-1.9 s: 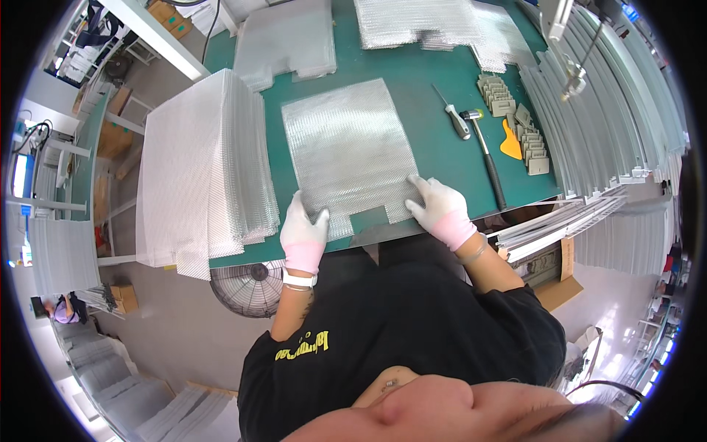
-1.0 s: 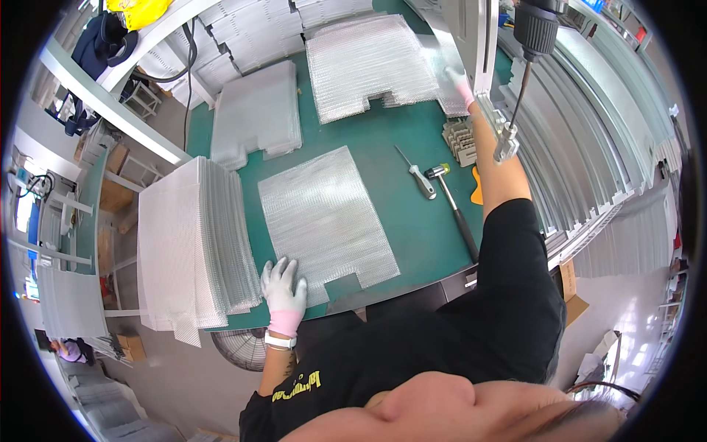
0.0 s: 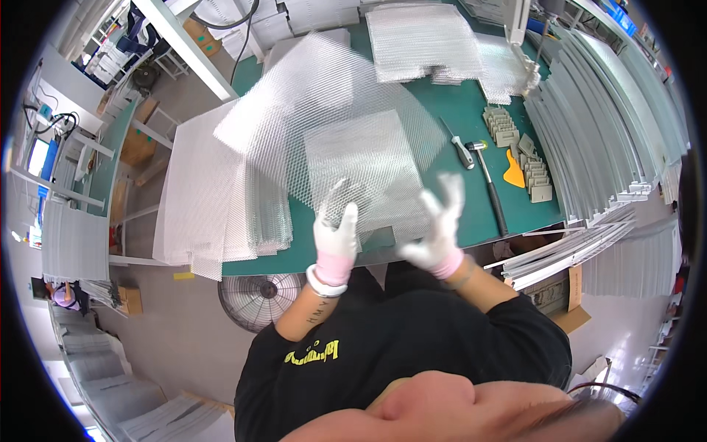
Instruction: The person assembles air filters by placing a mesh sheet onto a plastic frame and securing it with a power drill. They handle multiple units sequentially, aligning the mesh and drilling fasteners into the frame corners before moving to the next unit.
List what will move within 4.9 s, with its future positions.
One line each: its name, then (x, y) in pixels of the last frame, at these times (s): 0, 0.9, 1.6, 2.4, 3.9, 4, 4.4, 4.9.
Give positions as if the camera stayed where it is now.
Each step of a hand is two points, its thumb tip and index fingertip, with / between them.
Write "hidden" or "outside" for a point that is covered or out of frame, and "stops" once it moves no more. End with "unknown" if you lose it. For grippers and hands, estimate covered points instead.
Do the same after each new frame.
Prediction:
notched expanded metal mesh sheet: (329, 127) (361, 179) (368, 184) (368, 188) (363, 208) (364, 208) (366, 208) (375, 220)
gray plastic latch handle: (527, 144) (527, 144) (509, 136) (407, 267) (379, 281) (377, 282) (380, 277) (414, 274)
left hand: (357, 207)/(344, 182) (345, 226)/(319, 197) (345, 235)/(338, 209) (354, 252)/(364, 249) (372, 278)/(382, 278) (369, 281)/(379, 279) (367, 310)/(373, 295) (405, 262)/(416, 237)
right hand: (396, 234)/(428, 183) (413, 211)/(422, 180) (497, 141)/(510, 129) (416, 261)/(412, 255) (406, 262)/(401, 272) (405, 262)/(400, 271) (385, 287)/(374, 285) (427, 260)/(415, 261)

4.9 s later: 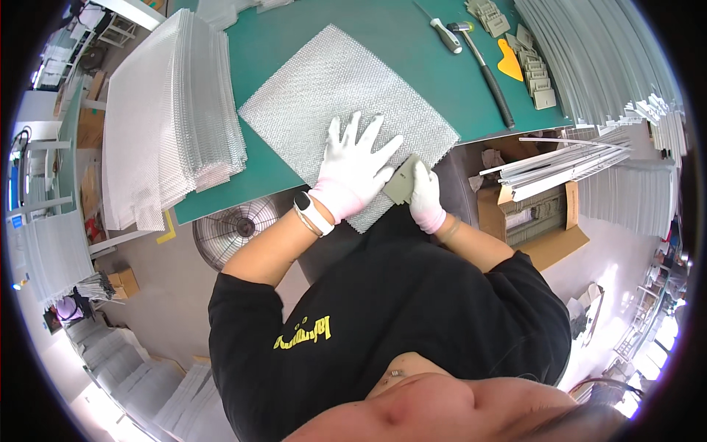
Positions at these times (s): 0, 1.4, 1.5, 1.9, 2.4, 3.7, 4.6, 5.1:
notched expanded metal mesh sheet: (345, 119) (353, 120) (353, 120) (351, 115) (382, 110) (355, 59) stops
gray plastic latch handle: (402, 180) (410, 183) (411, 183) (402, 181) hidden (354, 111) (342, 104) (342, 98)
bendable aluminum frame strip: hidden hidden hidden hidden (549, 160) (460, 189) (432, 160) (434, 162)
left hand: (389, 168)/(398, 136) (388, 181)/(400, 151) (388, 182)/(399, 151) (384, 174)/(397, 145) (411, 183)/(423, 139) (283, 204)/(305, 210) (399, 91)/(407, 88) (402, 84)/(409, 80)
right hand: (415, 164)/(401, 167) (406, 169)/(402, 169) (406, 168)/(401, 168) (400, 159)/(388, 157) (493, 174)/(489, 165) (496, 45)/(479, 49) (430, 150)/(429, 115) (430, 151)/(427, 117)

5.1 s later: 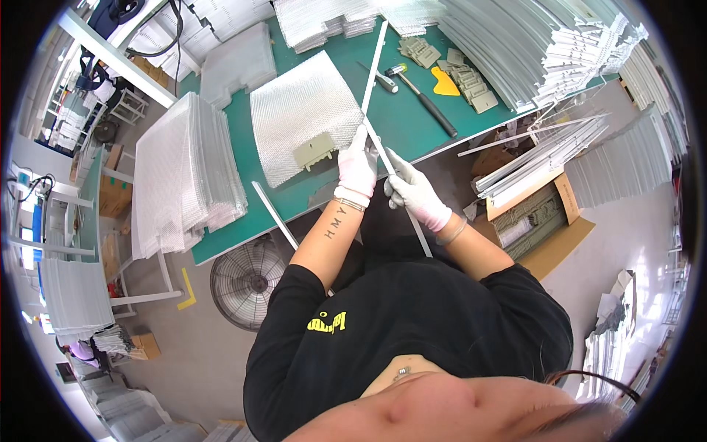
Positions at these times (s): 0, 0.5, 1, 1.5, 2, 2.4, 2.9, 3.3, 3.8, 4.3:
notched expanded metal mesh sheet: (307, 116) (307, 120) (300, 114) (237, 109) outside outside (240, 17) (239, 19) (262, 49) (259, 64)
gray plastic latch handle: (314, 150) (326, 156) (332, 157) (298, 207) (278, 84) (279, 89) (293, 85) (293, 92) (312, 132) (310, 139)
bendable aluminum frame strip: (398, 186) (409, 180) (412, 181) (398, 182) (384, 100) (380, 99) (379, 100) (378, 98) (386, 71) (384, 82)
left hand: (358, 130)/(365, 126) (283, 185)/(274, 174) (277, 190)/(261, 172) (219, 252)/(204, 230) (195, 132)/(183, 128) (199, 138)/(183, 129) (206, 143)/(187, 130) (212, 137)/(192, 117) (268, 162)/(252, 144) (241, 146)/(223, 129)
right hand: (390, 176)/(385, 151) (369, 129)/(366, 128) (388, 138)/(374, 125) (375, 163)/(353, 121) (356, 43)/(357, 37) (355, 45)/(352, 29) (372, 43)/(367, 27) (376, 51)/(371, 31) (367, 99)/(358, 76) (372, 56)/(369, 46)

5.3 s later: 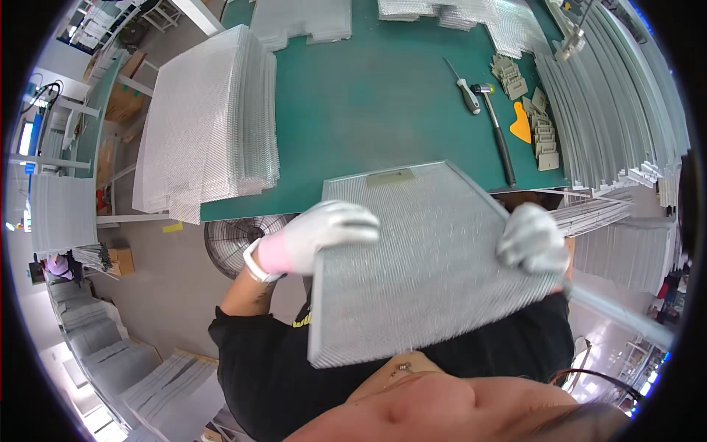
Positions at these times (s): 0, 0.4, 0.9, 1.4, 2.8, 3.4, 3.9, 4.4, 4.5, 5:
notched expanded metal mesh sheet: (420, 260) (419, 267) (420, 269) (417, 168) (398, 174) (370, 152) (364, 151) (366, 155) (365, 156) (362, 149)
gray plastic latch handle: (390, 177) (389, 179) hidden hidden (388, 212) (365, 211) stops
bendable aluminum frame strip: (492, 204) (485, 211) (487, 218) (524, 150) (400, 124) (346, 93) (342, 90) (345, 96) (344, 97) (331, 74)
left hand: (346, 254)/(368, 234) (324, 194)/(339, 183) (415, 187)/(422, 169) (304, 209)/(289, 180) (313, 139)/(280, 109) (297, 115)/(228, 108) (275, 119)/(239, 101) (281, 128)/(240, 101) (281, 131)/(242, 103) (267, 130)/(246, 88)
right hand: (515, 265)/(523, 259) (507, 286)/(518, 281) (510, 289)/(513, 280) (541, 148)/(518, 129) (481, 140)/(446, 118) (443, 106)/(368, 83) (438, 109)/(371, 83) (441, 108)/(373, 88) (438, 108)/(373, 88) (426, 87)/(360, 62)

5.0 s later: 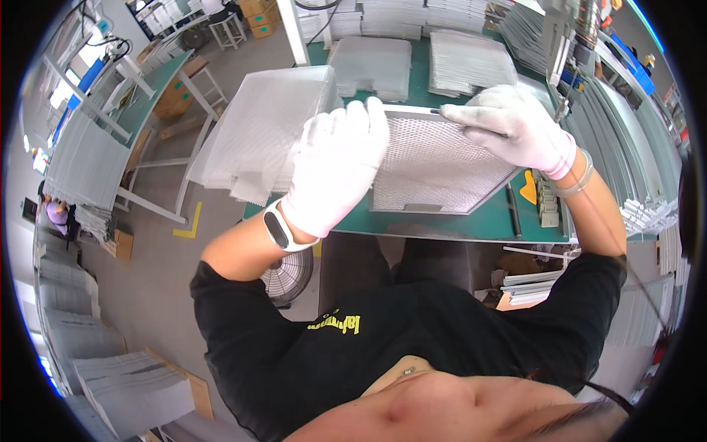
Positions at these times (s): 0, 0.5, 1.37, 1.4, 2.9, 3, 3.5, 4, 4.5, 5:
notched expanded metal mesh sheet: (433, 164) (435, 168) (431, 175) (434, 175) (418, 146) (412, 139) (432, 145) (431, 145) (440, 136) (442, 130)
gray plastic latch handle: (423, 208) (414, 212) (410, 210) (413, 210) (373, 135) (372, 132) (383, 125) (383, 125) (400, 108) (402, 104)
bendable aluminum frame strip: (425, 113) (433, 157) (430, 163) (433, 164) (425, 127) (425, 120) (444, 122) (443, 127) (448, 120) (455, 107)
black-handled mallet: hidden hidden hidden hidden (520, 186) (522, 186) (616, 197) (556, 207) (538, 190) (538, 190)
power drill with gray screw feeder: (574, 39) (574, 39) (574, 39) (574, 39) (574, 39) (574, 39) (574, 39) (574, 39) (575, 86) (587, 93)
left hand: (366, 139)/(370, 103) (370, 128)/(380, 97) (388, 120)/(378, 95) (388, 121)/(378, 97) (521, 182)/(536, 184) (509, 172)/(525, 175) (517, 177)/(509, 157) (516, 177)/(508, 173) (517, 180)/(506, 177) (522, 165)/(521, 157)
right hand: (475, 133)/(446, 109) (415, 117)/(416, 97) (404, 122)/(409, 109) (405, 123)/(410, 110) (512, 208)/(520, 191) (520, 212)/(526, 194) (588, 244)/(601, 207) (544, 252)/(549, 219) (579, 21)/(598, 8) (593, 36)/(588, 39)

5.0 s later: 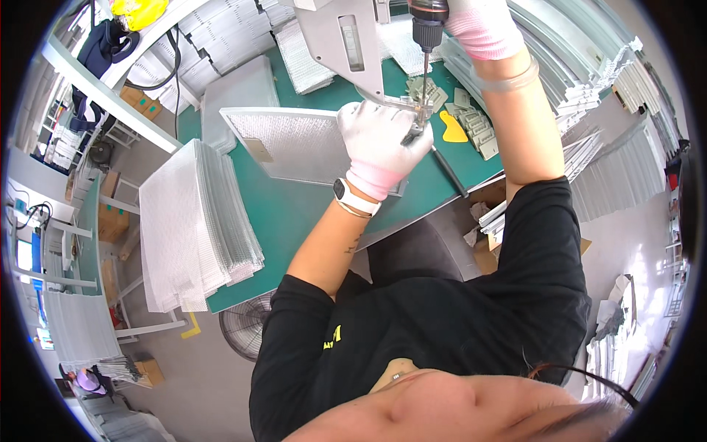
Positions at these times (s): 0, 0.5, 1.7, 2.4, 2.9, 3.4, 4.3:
notched expanded metal mesh sheet: (312, 146) (314, 145) (311, 151) (329, 171) (319, 168) (310, 166) (353, 236)
gray plastic latch handle: (257, 149) (262, 144) (262, 151) hidden hidden (262, 152) (316, 193)
bendable aluminum frame strip: (312, 114) (307, 120) (304, 125) (328, 176) (319, 177) (310, 178) (353, 236)
power drill with gray screw feeder: (381, 33) (363, 38) (428, 43) (362, 42) (360, 59) (430, 69) (521, 85)
left hand: (421, 125)/(413, 119) (423, 133)/(417, 131) (412, 143)/(413, 128) (414, 143)/(415, 133) (420, 145)/(413, 140) (412, 142)/(406, 129) (326, 223)/(306, 201)

